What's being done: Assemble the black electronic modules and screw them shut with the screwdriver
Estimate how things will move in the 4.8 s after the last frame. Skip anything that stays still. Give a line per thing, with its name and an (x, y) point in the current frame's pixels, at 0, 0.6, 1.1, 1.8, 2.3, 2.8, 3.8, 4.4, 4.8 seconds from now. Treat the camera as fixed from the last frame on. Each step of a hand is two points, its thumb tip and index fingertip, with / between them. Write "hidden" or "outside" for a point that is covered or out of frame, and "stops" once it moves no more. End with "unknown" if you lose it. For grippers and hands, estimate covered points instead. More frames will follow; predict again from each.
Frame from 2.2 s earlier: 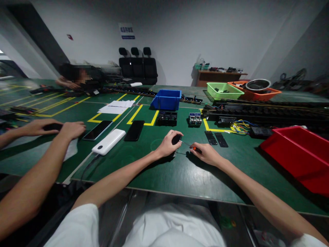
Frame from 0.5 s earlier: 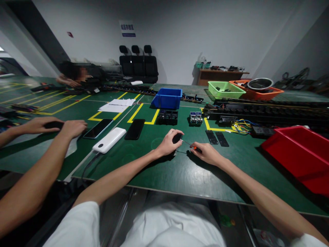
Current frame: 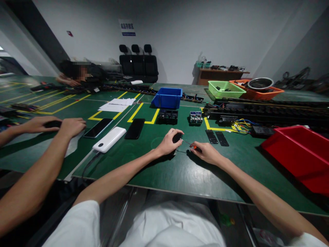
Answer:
right hand: (192, 151)/(191, 149) (193, 148)/(191, 149) (193, 148)/(191, 149) (193, 148)/(191, 149) (193, 148)/(190, 148) (192, 148)/(190, 148) (197, 140)/(196, 140) (196, 141)/(195, 143) (194, 146)/(196, 145)

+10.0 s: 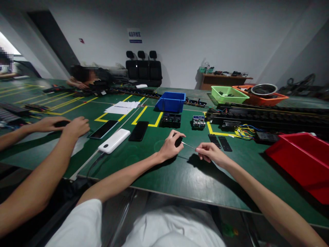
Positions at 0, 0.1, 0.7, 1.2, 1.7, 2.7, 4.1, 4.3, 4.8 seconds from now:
left hand: (182, 143)/(186, 137) (182, 143)/(186, 137) (182, 143)/(185, 137) (182, 141)/(185, 135) (178, 133)/(178, 131) (179, 136)/(179, 130) stops

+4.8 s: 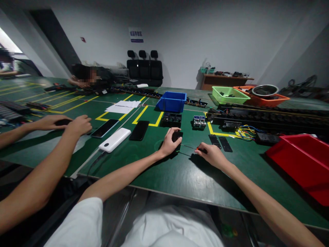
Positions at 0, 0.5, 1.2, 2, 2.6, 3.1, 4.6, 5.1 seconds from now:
right hand: (196, 152)/(198, 152) (196, 152)/(198, 152) (195, 153)/(196, 154) (195, 154)/(197, 154) (194, 155)/(197, 153) (194, 155)/(196, 155) stops

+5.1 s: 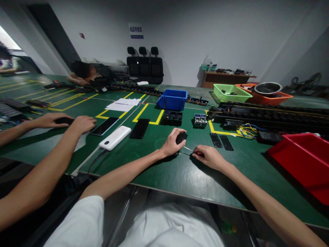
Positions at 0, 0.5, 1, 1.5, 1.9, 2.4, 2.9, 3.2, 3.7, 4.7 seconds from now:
orange and black screwdriver: (198, 153) (199, 154) (199, 154) (199, 153) (199, 154) (201, 157) (201, 152) (203, 148) (201, 150) (200, 154)
right hand: (194, 155)/(194, 155) (194, 154)/(195, 155) (194, 156)/(195, 155) (195, 154)/(193, 154) (194, 156)/(197, 155) (194, 155)/(195, 154) (196, 151)/(196, 149) (200, 143)/(196, 142) (198, 146)/(194, 146) (195, 151)/(194, 151)

